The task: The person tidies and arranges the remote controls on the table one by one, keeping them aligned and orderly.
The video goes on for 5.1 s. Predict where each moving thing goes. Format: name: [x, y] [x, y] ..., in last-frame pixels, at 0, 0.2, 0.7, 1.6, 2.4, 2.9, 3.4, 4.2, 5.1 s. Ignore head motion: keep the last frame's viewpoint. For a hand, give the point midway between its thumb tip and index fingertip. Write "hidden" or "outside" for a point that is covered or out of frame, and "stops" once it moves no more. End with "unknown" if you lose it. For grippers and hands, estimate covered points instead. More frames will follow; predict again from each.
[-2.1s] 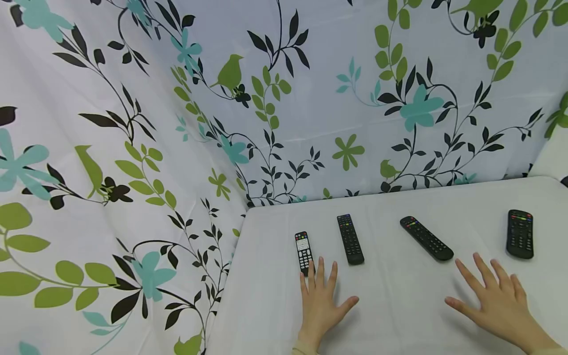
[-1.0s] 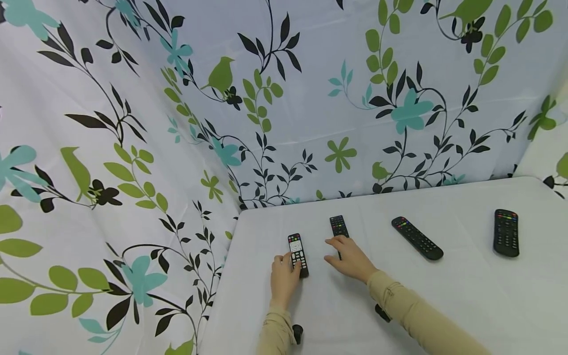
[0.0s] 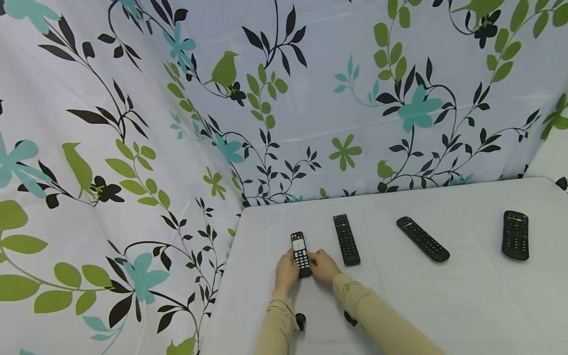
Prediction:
small black remote with white buttons: [301, 254] [301, 254] [302, 257] [308, 267] stops
long rectangular black remote: [346, 240] [346, 240] [346, 240] [346, 240] [346, 240] [347, 244] [348, 250] [346, 262] [346, 270]
left hand: [289, 252] [289, 252] [291, 255] [295, 263] [334, 247] [336, 251] [334, 257] [333, 269] [332, 278]
right hand: [304, 258] [303, 259] [305, 262] [309, 273] [355, 240] [352, 249] [352, 257] [351, 271] [350, 280]

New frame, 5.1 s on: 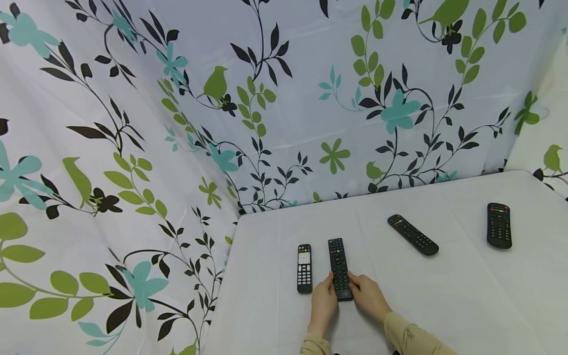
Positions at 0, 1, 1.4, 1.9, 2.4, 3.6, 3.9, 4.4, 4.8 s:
slim black remote with rounded ends: [413, 235] [413, 235] [413, 235] [412, 235] [408, 239] [384, 259] stops
left hand: [328, 277] [390, 249] [404, 245] [407, 245] [401, 248] [374, 265] [373, 268] [369, 267] [381, 257]
right hand: [345, 278] [393, 230] [422, 224] [421, 235] [414, 239] [390, 260] [387, 262] [388, 262] [406, 254]

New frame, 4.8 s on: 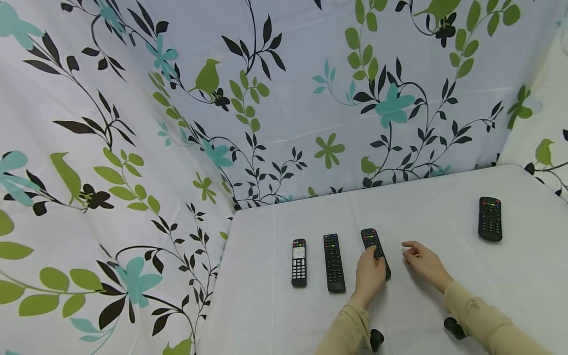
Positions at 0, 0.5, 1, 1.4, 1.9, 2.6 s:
wide black remote with colored buttons: [490, 218] [490, 218] [490, 218] [488, 220] [469, 227] [430, 241]
left hand: [374, 251] [422, 242] unknown
right hand: [399, 248] [458, 228] [500, 227] [495, 231] [474, 238] [438, 248]

